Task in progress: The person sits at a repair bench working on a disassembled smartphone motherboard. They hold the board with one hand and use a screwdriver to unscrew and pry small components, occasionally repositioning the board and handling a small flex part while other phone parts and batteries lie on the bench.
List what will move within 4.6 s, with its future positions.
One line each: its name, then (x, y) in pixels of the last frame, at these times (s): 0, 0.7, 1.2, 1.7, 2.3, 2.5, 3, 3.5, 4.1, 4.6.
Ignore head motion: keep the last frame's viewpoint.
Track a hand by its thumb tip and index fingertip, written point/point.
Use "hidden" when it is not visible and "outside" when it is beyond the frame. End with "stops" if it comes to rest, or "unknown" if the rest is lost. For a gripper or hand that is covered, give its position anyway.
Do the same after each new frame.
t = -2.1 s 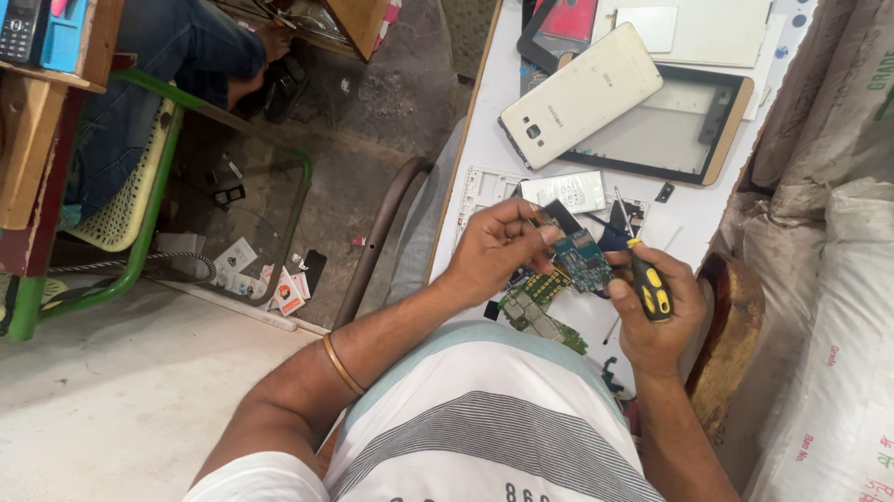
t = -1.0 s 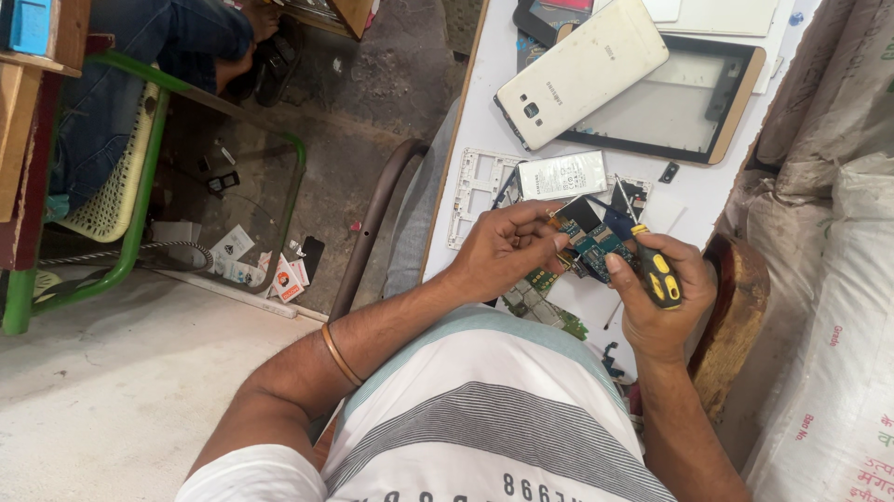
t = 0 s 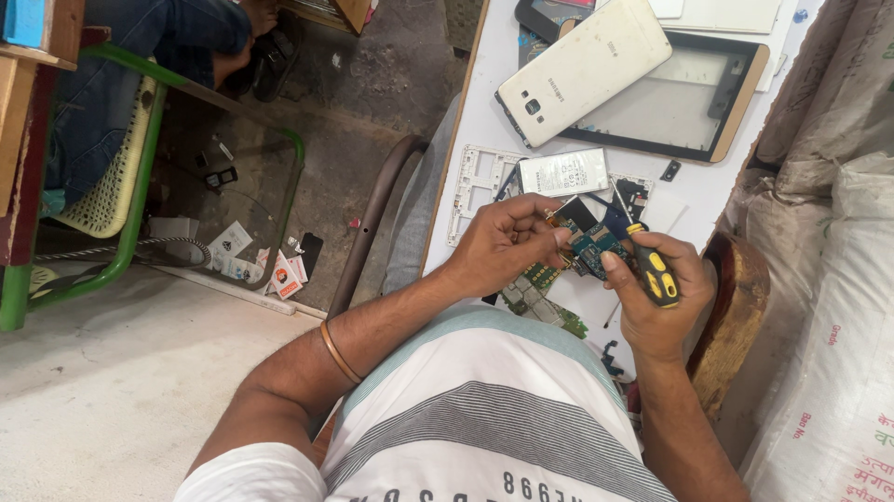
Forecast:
blue smartphone motherboard: (592, 243) (584, 228) (579, 224) (578, 220) (567, 229) (573, 243) (588, 272) stops
left hand: (560, 238)/(568, 212) (545, 217)/(552, 211) (543, 211)/(550, 204) (542, 209)/(552, 199) (539, 206)/(549, 203) (548, 221)/(560, 210) (576, 255)/(588, 241) (575, 261)/(589, 231) (567, 239)/(576, 229) (563, 234)/(569, 233)
right hand: (609, 258)/(636, 238) (607, 265)/(654, 234) (592, 267)/(641, 230) (592, 266)/(640, 231) (589, 277)/(628, 245) (614, 264)/(641, 242) (601, 271)/(629, 251) (610, 264)/(640, 249) (607, 266)/(637, 252) (604, 265)/(632, 252)

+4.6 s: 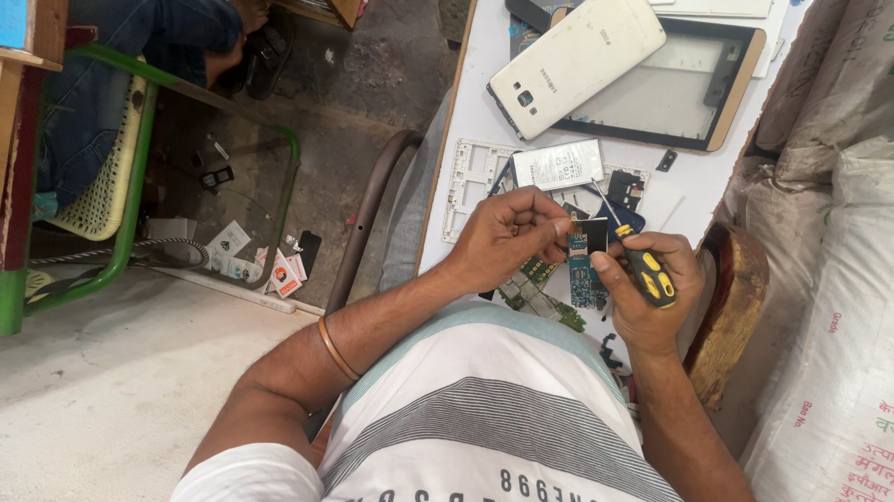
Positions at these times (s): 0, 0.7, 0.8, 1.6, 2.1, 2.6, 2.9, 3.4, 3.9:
blue smartphone motherboard: (587, 264) (595, 260) (594, 260) (594, 260) (593, 260) (587, 264) (584, 263) (547, 196) (549, 199)
yellow and black screwdriver: (637, 250) (641, 245) (641, 245) (644, 249) (644, 249) (637, 253) (633, 254) (639, 270) (619, 263)
left hand: (558, 227)/(565, 226) (575, 260)/(585, 221) (574, 258)/(584, 221) (571, 256)/(581, 219) (571, 256)/(581, 222) (570, 244)/(574, 237) (565, 239)/(565, 238) (521, 175)/(524, 175) (522, 179)/(525, 178)
right hand: (600, 259)/(629, 244) (615, 252)/(637, 237) (614, 251)/(637, 238) (611, 253)/(639, 241) (610, 253)/(639, 240) (602, 256)/(630, 244) (603, 255)/(628, 246) (629, 277)/(633, 241) (602, 263)/(609, 235)

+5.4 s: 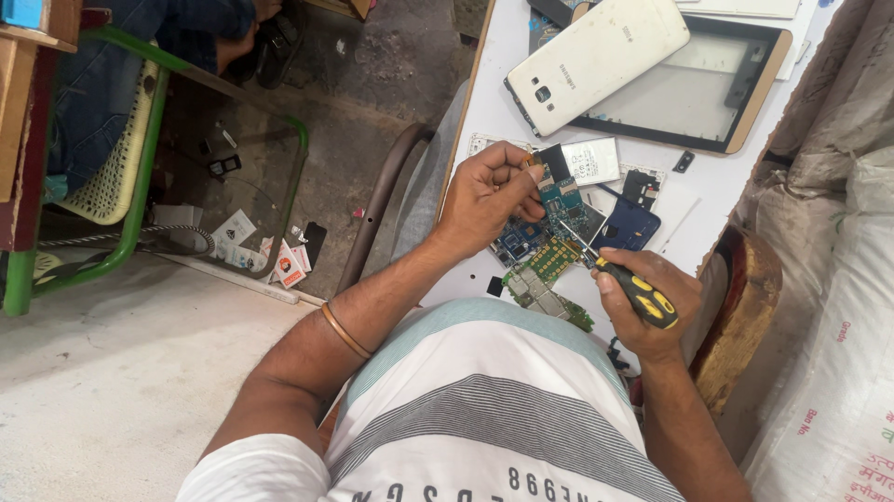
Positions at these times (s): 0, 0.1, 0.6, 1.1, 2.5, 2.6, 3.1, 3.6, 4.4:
blue smartphone motherboard: (562, 194) (562, 194) (562, 194) (575, 205) (575, 207) (570, 201) (582, 224) (591, 269) (594, 268)
yellow and black screwdriver: (622, 278) (627, 276) (657, 258) (652, 260) (652, 263) (652, 265) (658, 257) (645, 259) (649, 257)
left hand: (537, 173)/(540, 173) (536, 173)/(539, 174) (535, 172)/(538, 172) (544, 175)/(547, 181) (541, 178)/(541, 190) (534, 171)/(535, 187) (553, 195)/(556, 198) (586, 255)/(588, 247) (584, 258)/(592, 243)
right hand: (607, 272)/(610, 250) (611, 271)/(615, 249) (634, 255)/(645, 237) (605, 261)/(638, 245) (624, 268)/(640, 249) (628, 272)/(643, 243) (631, 258)/(649, 231) (609, 263)/(636, 235) (613, 260)/(642, 234)

